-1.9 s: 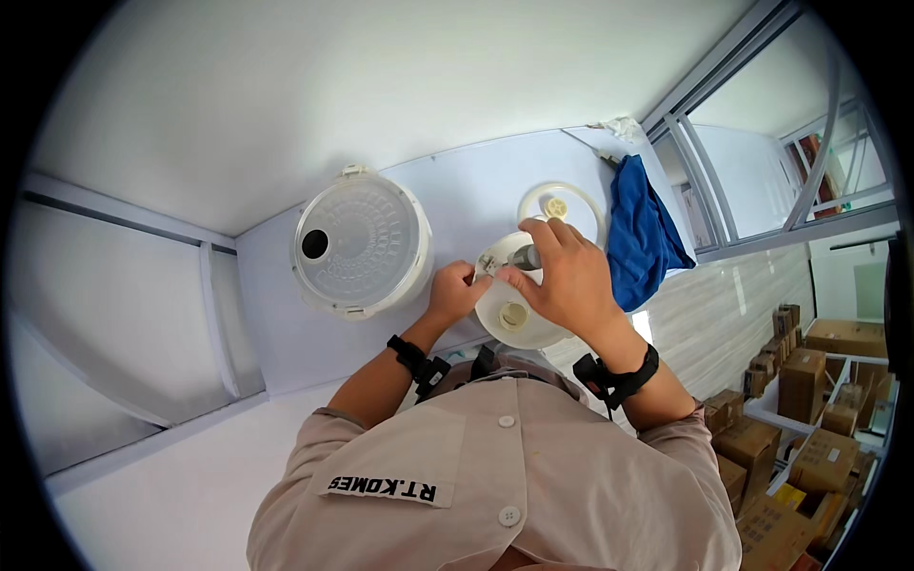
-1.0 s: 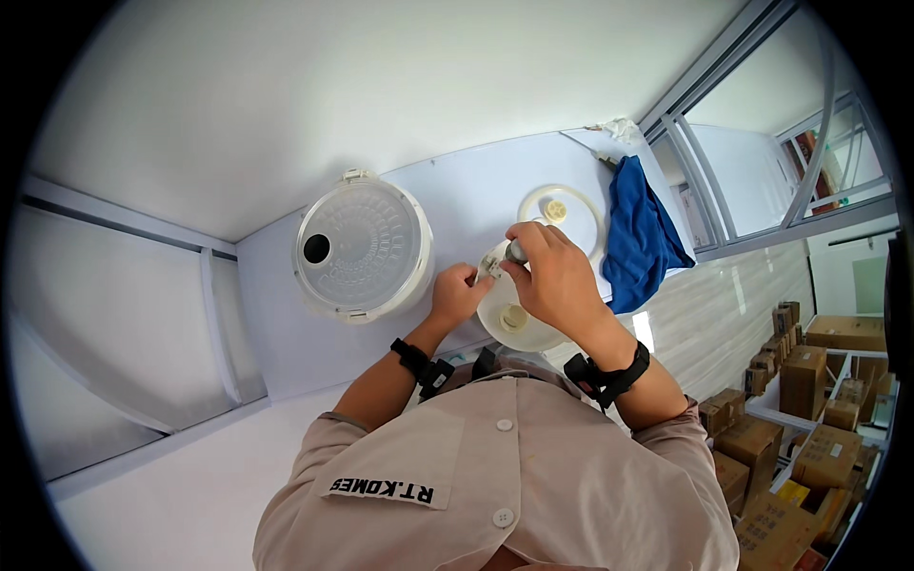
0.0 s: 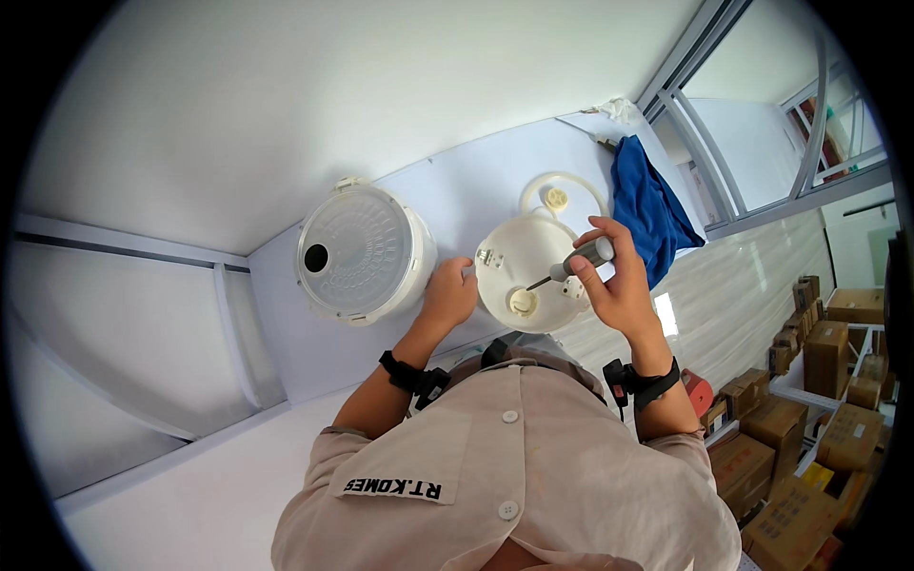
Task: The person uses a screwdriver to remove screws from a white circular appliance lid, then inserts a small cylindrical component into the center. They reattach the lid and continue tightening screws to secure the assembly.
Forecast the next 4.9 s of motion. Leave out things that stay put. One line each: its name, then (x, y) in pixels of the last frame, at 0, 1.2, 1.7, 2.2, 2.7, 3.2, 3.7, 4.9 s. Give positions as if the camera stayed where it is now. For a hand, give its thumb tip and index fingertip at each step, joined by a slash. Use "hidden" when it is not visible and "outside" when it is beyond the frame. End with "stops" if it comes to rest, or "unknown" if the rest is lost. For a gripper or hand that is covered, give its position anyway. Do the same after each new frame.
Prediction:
grey-handled screwdriver: (570, 266) (587, 255) (594, 252) (587, 255) (589, 256) (590, 253) stops
left hand: (471, 270)/(466, 260) (485, 258)/(479, 251) (488, 261)/(490, 252) (488, 263)/(491, 251) (493, 257)/(491, 247) (496, 260)/(497, 252) (491, 254)/(492, 248) (502, 266)/(505, 261)
right hand: (573, 261)/(590, 220) (589, 252)/(597, 223) (594, 249)/(601, 221) (586, 254)/(594, 225) (589, 255)/(595, 225) (589, 250)/(596, 222) stops

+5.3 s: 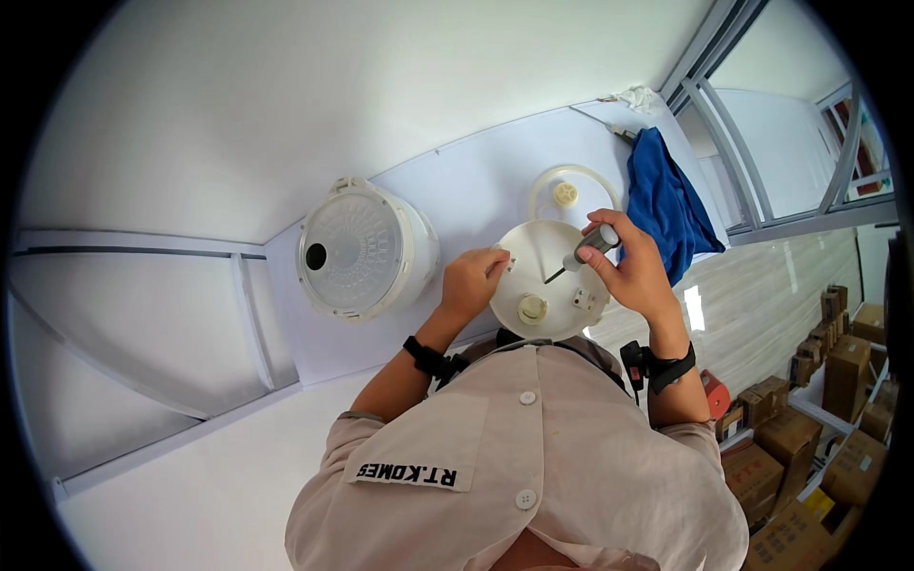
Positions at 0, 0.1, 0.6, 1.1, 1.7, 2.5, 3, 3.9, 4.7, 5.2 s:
grey-handled screwdriver: (580, 254) (580, 254) (580, 255) (581, 255) (585, 253) (582, 255) (581, 252) (585, 247) (540, 256) (533, 259)
right hand: (580, 252)/(590, 220) (581, 251)/(590, 220) (581, 252)/(592, 220) (582, 252)/(592, 220) (586, 252)/(596, 220) (580, 253)/(590, 219) (580, 251)/(590, 217) (584, 249)/(593, 215) (547, 273)/(550, 234) (546, 273)/(538, 238)

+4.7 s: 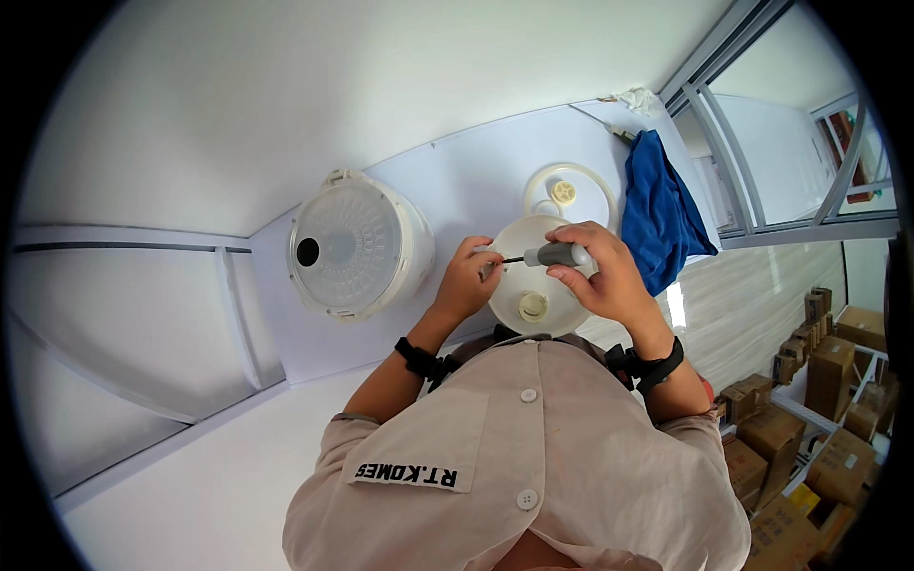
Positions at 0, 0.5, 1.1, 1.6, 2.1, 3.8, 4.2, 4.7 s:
right hand: (550, 273)/(556, 234) (549, 273)/(543, 238) (555, 268)/(545, 232) (540, 265)/(541, 229) (542, 263)/(539, 207) (568, 261)/(562, 213) (566, 256)/(564, 210) (561, 252)/(567, 213)

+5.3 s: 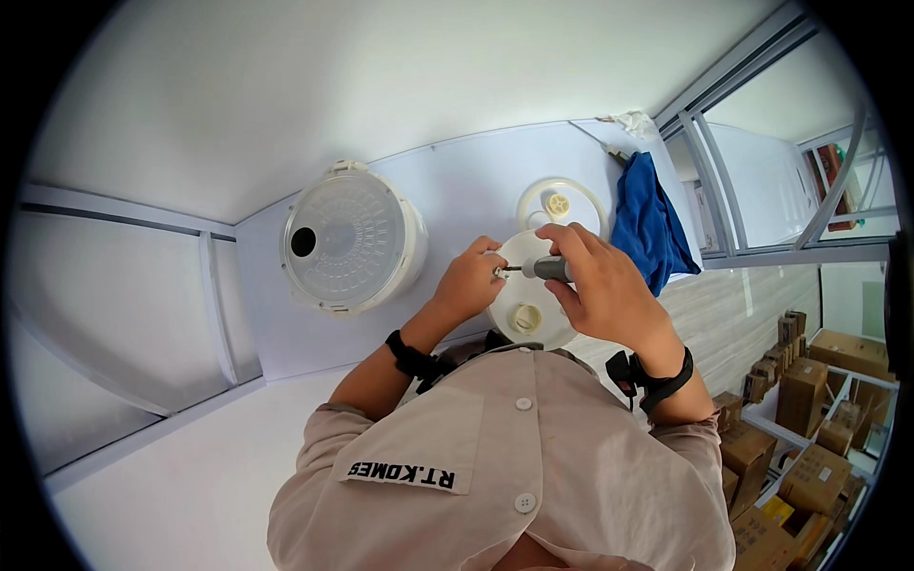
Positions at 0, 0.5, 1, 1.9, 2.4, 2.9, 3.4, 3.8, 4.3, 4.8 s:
white circular appliance lid: (536, 290) (535, 291) (534, 290) (513, 276) (507, 268) (506, 272) (503, 269) (501, 256) stops
grey-handled screwdriver: (540, 268) (542, 269) (547, 256) (578, 225) (567, 208) (566, 197) (565, 194) (570, 207) stops
small cream cylindrical valve piece: (526, 318) (526, 318) (526, 318) (526, 318) (526, 318) (526, 318) (526, 318) (526, 318) (519, 294) (516, 295)
left hand: (502, 282)/(505, 268) (500, 281)/(503, 269) (493, 282)/(493, 268) (467, 279)/(461, 260) (464, 288)/(452, 274) (481, 312)/(444, 283) (481, 313)/(450, 289) (475, 291)/(444, 269) (482, 292)/(445, 281) (498, 290)/(468, 273)
right hand: (542, 271)/(551, 224) (551, 283)/(555, 253) (564, 261)/(577, 243) (578, 250)/(594, 242) (569, 240)/(578, 219) (548, 228)/(547, 225) (551, 220)/(551, 216) (543, 270)/(541, 265) (525, 300)/(520, 294) (524, 301)/(519, 296)

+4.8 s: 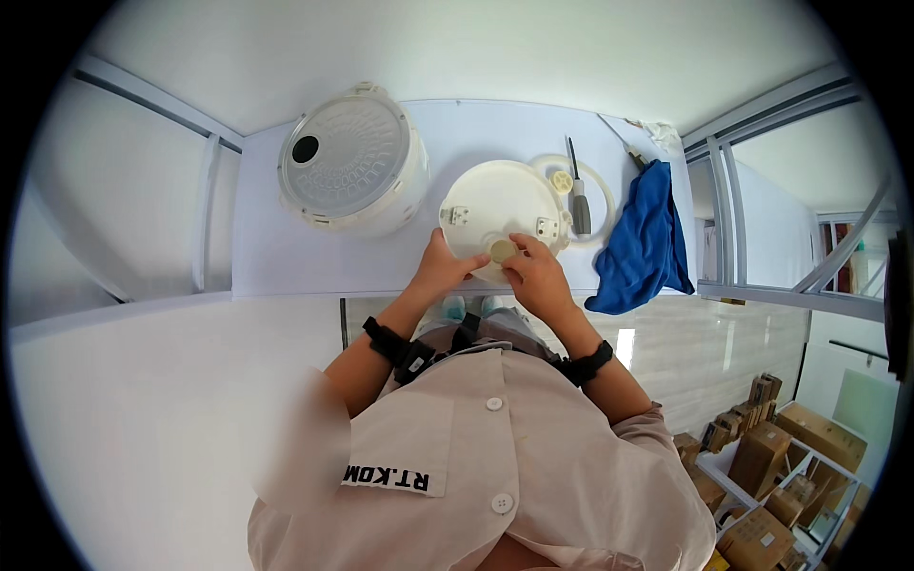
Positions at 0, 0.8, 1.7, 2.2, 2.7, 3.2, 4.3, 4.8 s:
small cream cylindrical valve piece: (503, 251) (496, 252) (493, 248) (487, 255) stops
left hand: (486, 255)/(460, 232) (485, 253)/(462, 229) (460, 247)/(453, 227) (458, 242)/(446, 230) (466, 255)/(446, 239) (480, 253)/(459, 239) stops
right hand: (509, 272)/(505, 265) (510, 255)/(513, 246) (515, 251)/(522, 244) (508, 255)/(514, 245) (503, 258)/(508, 249) (504, 254)/(509, 248) (501, 242)/(506, 241) (499, 242)/(499, 238)

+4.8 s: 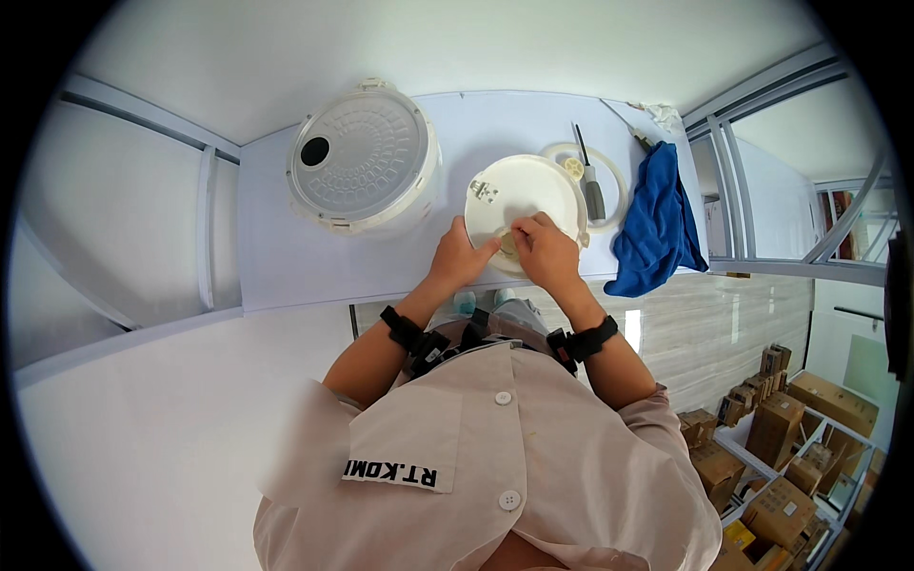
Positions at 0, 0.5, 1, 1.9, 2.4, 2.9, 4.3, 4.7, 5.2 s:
right hand: (517, 234)/(517, 229) (517, 233)/(517, 230) (510, 229)/(516, 230) (521, 255)/(521, 237) (519, 253)/(520, 235) (516, 254)/(516, 235) (516, 256)/(510, 231) (513, 249)/(509, 230) (513, 228)/(513, 226)

